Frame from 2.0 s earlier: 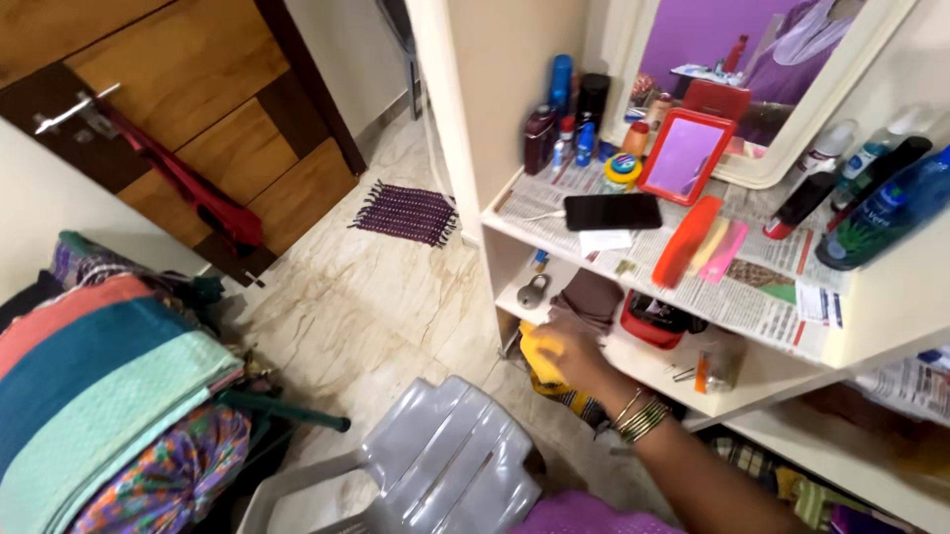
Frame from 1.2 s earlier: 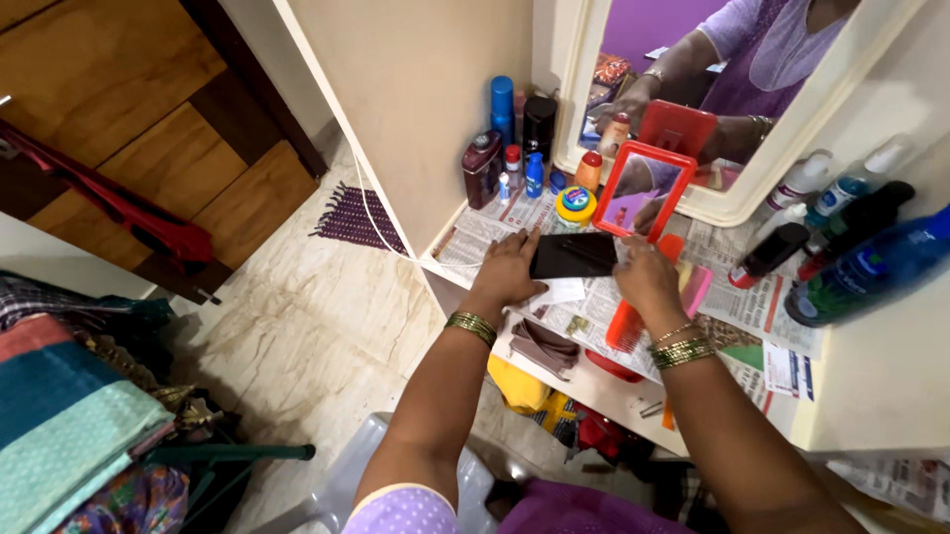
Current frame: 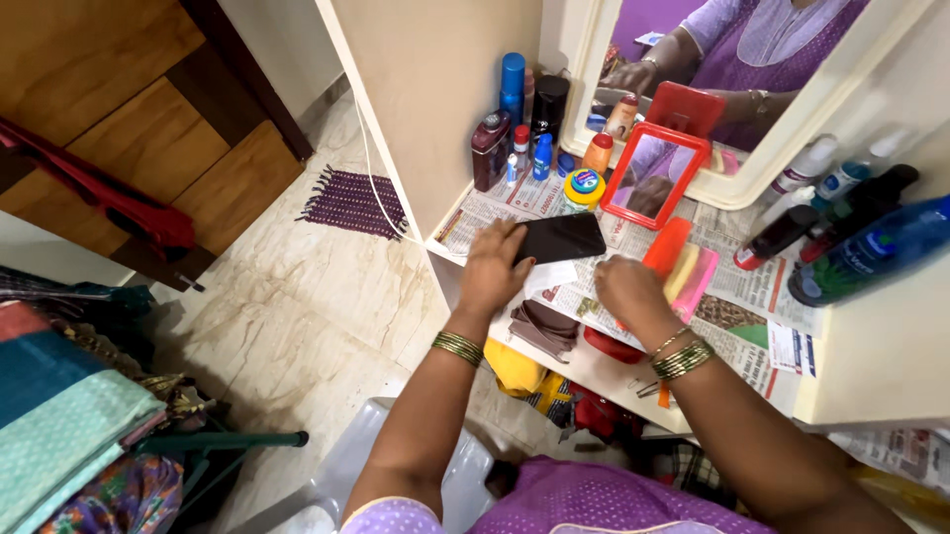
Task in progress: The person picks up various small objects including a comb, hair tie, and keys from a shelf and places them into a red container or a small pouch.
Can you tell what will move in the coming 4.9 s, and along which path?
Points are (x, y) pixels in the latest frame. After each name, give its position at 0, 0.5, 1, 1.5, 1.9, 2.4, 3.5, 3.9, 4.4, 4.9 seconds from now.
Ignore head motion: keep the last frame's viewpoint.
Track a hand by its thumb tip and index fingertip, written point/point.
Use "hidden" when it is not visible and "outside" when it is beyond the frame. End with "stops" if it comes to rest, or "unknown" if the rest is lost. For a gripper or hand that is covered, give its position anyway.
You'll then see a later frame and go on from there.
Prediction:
left hand: (536, 266)/(523, 228) (572, 312)/(576, 303) (569, 314)/(574, 307) (566, 314)/(567, 307) (557, 328)/(552, 315) (558, 321)/(556, 320) (548, 328)/(559, 319) (526, 336)/(541, 330) (437, 425)/(438, 421) (537, 399)/(534, 397)
right hand: (603, 275)/(606, 276) (601, 294)/(603, 289) (593, 305)/(598, 295) (597, 293)/(598, 291) (593, 286)/(593, 288) (589, 290)/(592, 290) (572, 302)/(578, 300) (565, 307)/(568, 313) (585, 357)/(597, 347) outside

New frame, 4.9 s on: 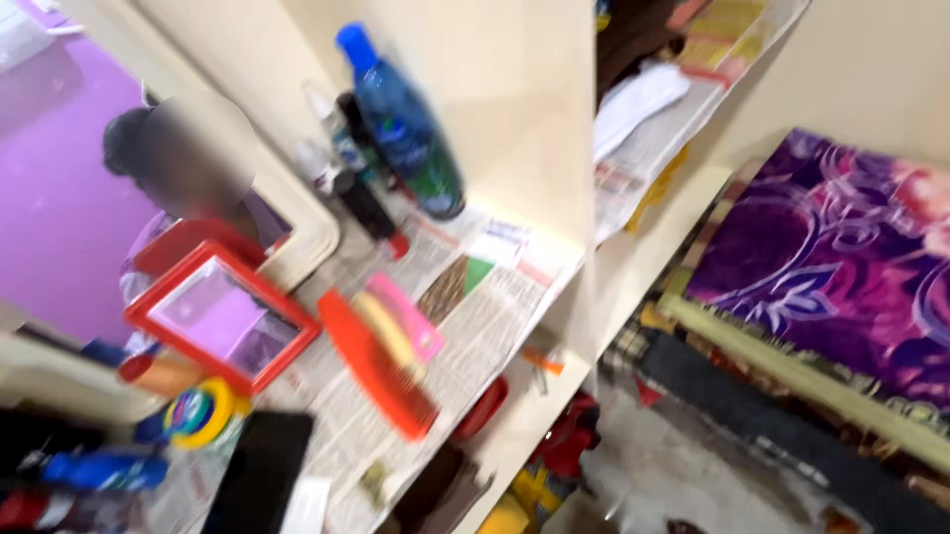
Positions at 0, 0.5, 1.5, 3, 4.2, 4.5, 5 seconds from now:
pink printed pouch: (439, 494) (439, 494) (439, 494) (384, 511) outside outside outside
left hand: (487, 521)/(483, 523) (503, 487)/(498, 492) outside outside outside outside outside
right hand: (727, 512)/(728, 511) (730, 477)/(732, 485) (637, 509)/(652, 513) (416, 519)/(424, 503) outside outside outside

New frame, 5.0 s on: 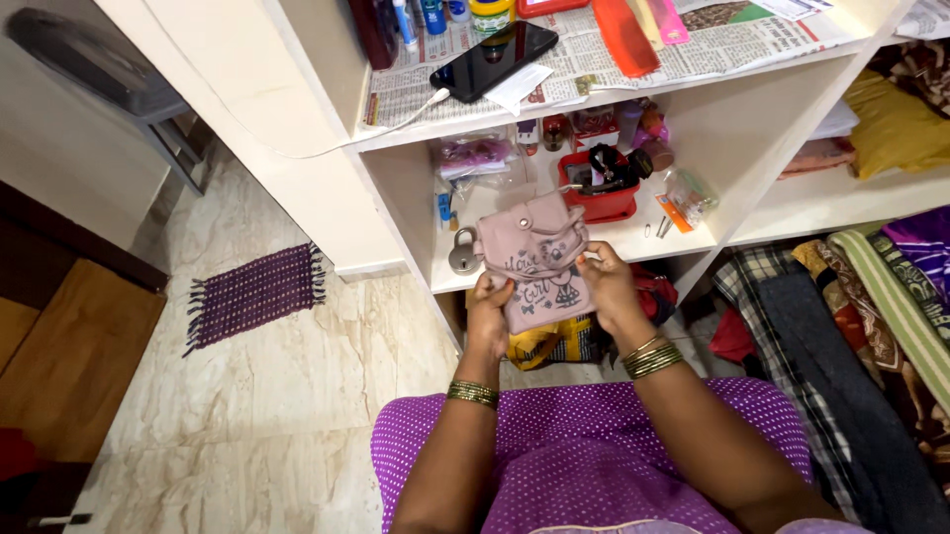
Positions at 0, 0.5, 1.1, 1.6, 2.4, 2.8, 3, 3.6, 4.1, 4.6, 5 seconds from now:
pink printed pouch: (536, 261) (516, 282) (527, 297) (527, 281) (526, 304) (531, 337) (536, 358) (575, 306) (631, 282) stops
left hand: (509, 282)/(506, 265) (492, 280)/(488, 269) (494, 291)/(490, 282) (495, 275)/(494, 270) (498, 299)/(496, 293) (506, 342)/(505, 339) (517, 358)/(518, 362) (507, 364)/(508, 365) (514, 374)/(515, 376) (522, 373)/(523, 372) (516, 301)/(512, 296)
right hand: (575, 259)/(573, 252) (564, 277)/(557, 261) (552, 268)/(563, 262) (554, 266)/(564, 254) (553, 288)/(559, 279) (552, 320)/(553, 313) (556, 340)/(559, 337) (599, 316)/(601, 307) (648, 271)/(657, 263) (659, 279)/(673, 269) (602, 247)/(601, 242)

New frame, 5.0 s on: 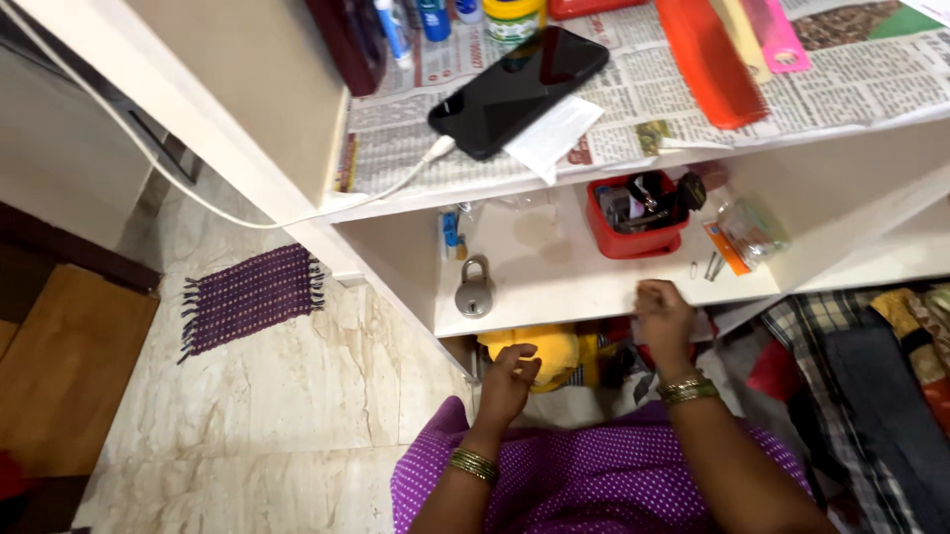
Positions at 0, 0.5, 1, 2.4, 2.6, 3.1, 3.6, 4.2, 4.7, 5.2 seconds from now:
blue plastic clip: (450, 228) (450, 228) (450, 228) (460, 299) (459, 300) (458, 299) (458, 307) (508, 333) (537, 355) (545, 377)
slim white tube: hidden hidden hidden hidden hidden hidden (531, 262) (500, 307) (538, 361) (548, 382)
small beige and blue item: (460, 251) (460, 251) hidden hidden hidden hidden hidden hidden (553, 356) (609, 356)
left hand: (537, 366)/(532, 356) (518, 386)/(513, 374) (490, 355)/(491, 348) (461, 295)/(456, 294) (460, 295)/(457, 295) (461, 295)/(456, 295) (465, 298)/(463, 303) (498, 314)/(515, 304) (530, 341)/(539, 331) (547, 373)/(558, 351)
right hand: (643, 294)/(642, 288) (493, 252)/(493, 243) (457, 217)/(461, 219) (468, 218)/(468, 218) (450, 217)/(454, 217) (461, 210)/(464, 211) (523, 250)/(521, 250) (513, 321)/(502, 299) (586, 325)/(569, 305) (568, 390)/(565, 362)

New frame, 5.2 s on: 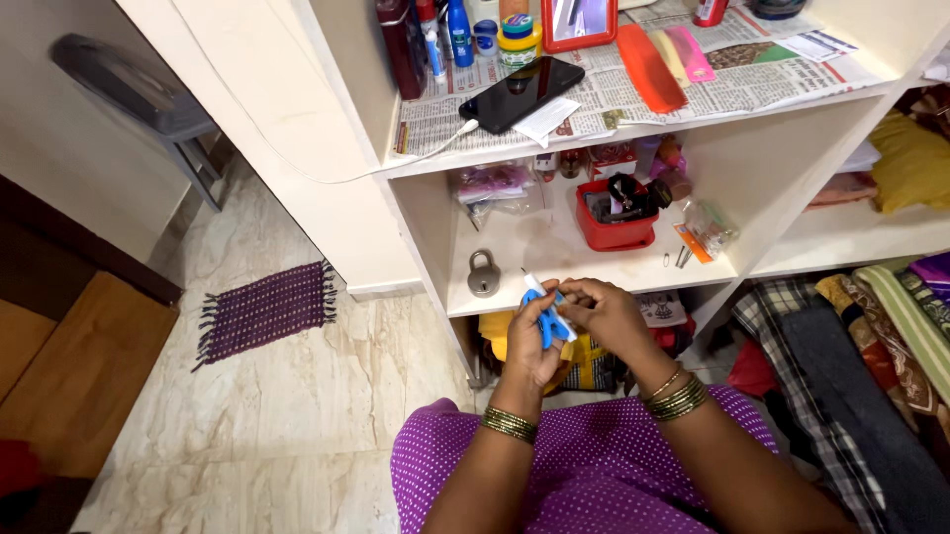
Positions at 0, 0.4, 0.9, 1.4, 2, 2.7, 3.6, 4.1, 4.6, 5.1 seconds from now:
blue plastic clip: (545, 319) (570, 318) (672, 261) (777, 86) (778, 89) (778, 72) (777, 50) stops
slim white tube: (548, 304) (573, 298) (685, 243) (864, 12) (795, 30) (812, 42) (796, 27) (826, 45) hidden hidden
small beige and blue item: (593, 283) (634, 267) (698, 244) (878, 0) hidden hidden hidden (843, 36) (843, 36) hidden
left hand: (547, 294)/(555, 282) (575, 296)/(586, 275) (688, 228)/(707, 200) (820, 36)/(773, 68) (800, 44)/(767, 55) (797, 27)/(760, 43) (775, 16)/(752, 24) (786, 40)/(790, 32) (628, 305)/(625, 288) (507, 320)/(488, 294)
right hand: (563, 307)/(561, 288) (588, 311)/(584, 290) (694, 259)/(696, 217) (862, 27)/outside (814, 44)/(822, 25) (821, 29)/(818, 19) (785, 52)/(812, 23) (776, 69)/(786, 92) (786, 72)/(789, 77) (572, 289)/(564, 277)

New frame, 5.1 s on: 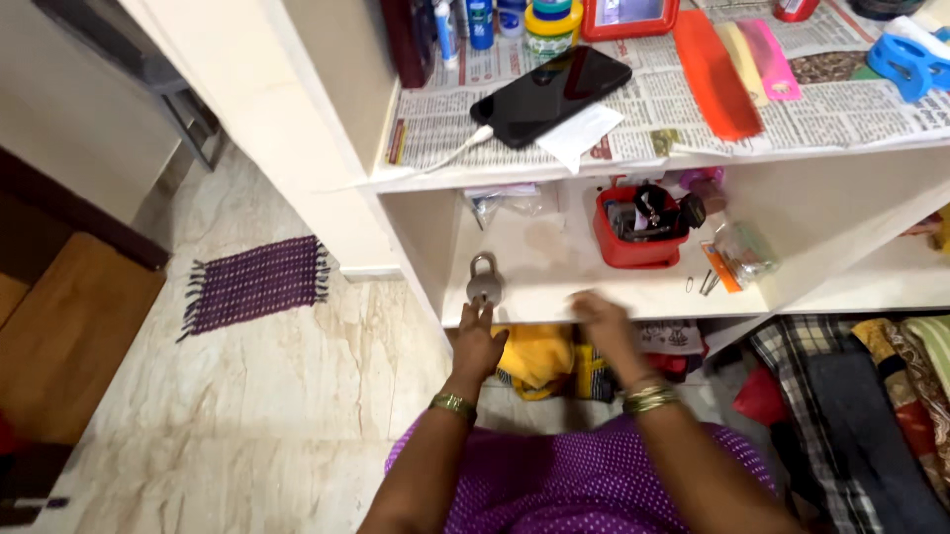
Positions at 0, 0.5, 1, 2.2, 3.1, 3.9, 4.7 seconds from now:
red container of small items: (640, 225) (640, 225) (630, 225) (524, 274) (524, 280) stops
left hand: (507, 334)/(489, 302) (496, 328)/(482, 296) (501, 330)/(490, 305) (508, 316)/(495, 301) (507, 322)/(502, 328) (506, 318)/(504, 321) (499, 316)/(502, 320)
right hand: (583, 309)/(576, 295) (490, 306)/(482, 285) (621, 261)/(637, 241) (615, 275)/(614, 265) (654, 273)/(656, 272) (612, 292)/(610, 282) (550, 314)/(552, 303)

